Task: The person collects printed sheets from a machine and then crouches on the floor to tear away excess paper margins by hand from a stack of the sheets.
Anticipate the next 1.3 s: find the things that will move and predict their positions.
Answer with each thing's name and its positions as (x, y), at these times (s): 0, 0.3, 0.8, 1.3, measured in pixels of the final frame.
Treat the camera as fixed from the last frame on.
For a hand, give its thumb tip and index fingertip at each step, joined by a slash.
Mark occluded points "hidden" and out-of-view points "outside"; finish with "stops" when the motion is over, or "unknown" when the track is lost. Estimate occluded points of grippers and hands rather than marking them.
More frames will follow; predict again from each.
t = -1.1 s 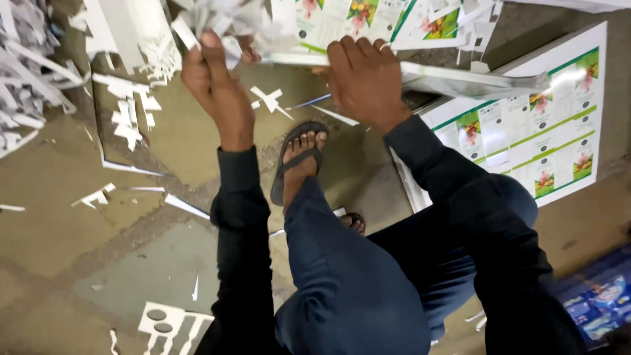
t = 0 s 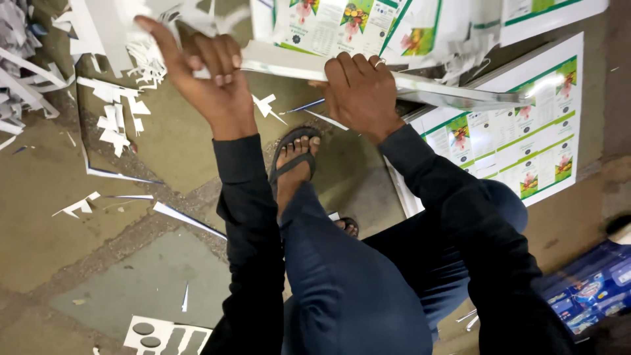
bunch of white paper strips: (200, 25) (17, 82) hidden hidden
small stack of die-cut carton blanks: (123, 32) (123, 32) (123, 32) (112, 7)
left hand: (148, 41)/(151, 7) outside (160, 89)/(146, 78) (96, 41)/(93, 32)
right hand: (318, 77)/(337, 72) (320, 70)/(336, 62) (310, 75)/(334, 72) (308, 97)/(323, 83)

